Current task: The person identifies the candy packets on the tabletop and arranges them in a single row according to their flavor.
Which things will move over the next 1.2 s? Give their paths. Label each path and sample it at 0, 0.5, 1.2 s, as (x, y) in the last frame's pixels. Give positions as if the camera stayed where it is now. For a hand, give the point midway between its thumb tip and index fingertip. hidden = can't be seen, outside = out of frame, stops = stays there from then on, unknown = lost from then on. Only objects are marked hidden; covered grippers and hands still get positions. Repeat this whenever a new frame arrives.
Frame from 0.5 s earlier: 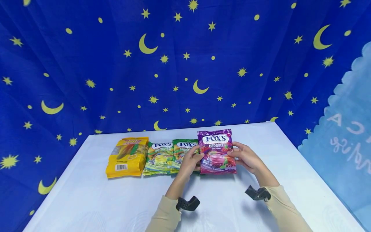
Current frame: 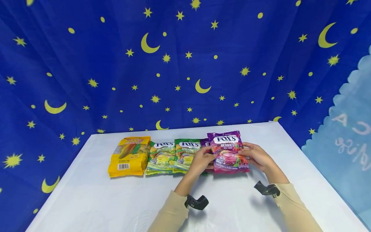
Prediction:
purple Fox's berries candy packet: (228, 152) (239, 151) hidden
left hand: (213, 151) (224, 152) unknown
right hand: (238, 147) (249, 146) unknown

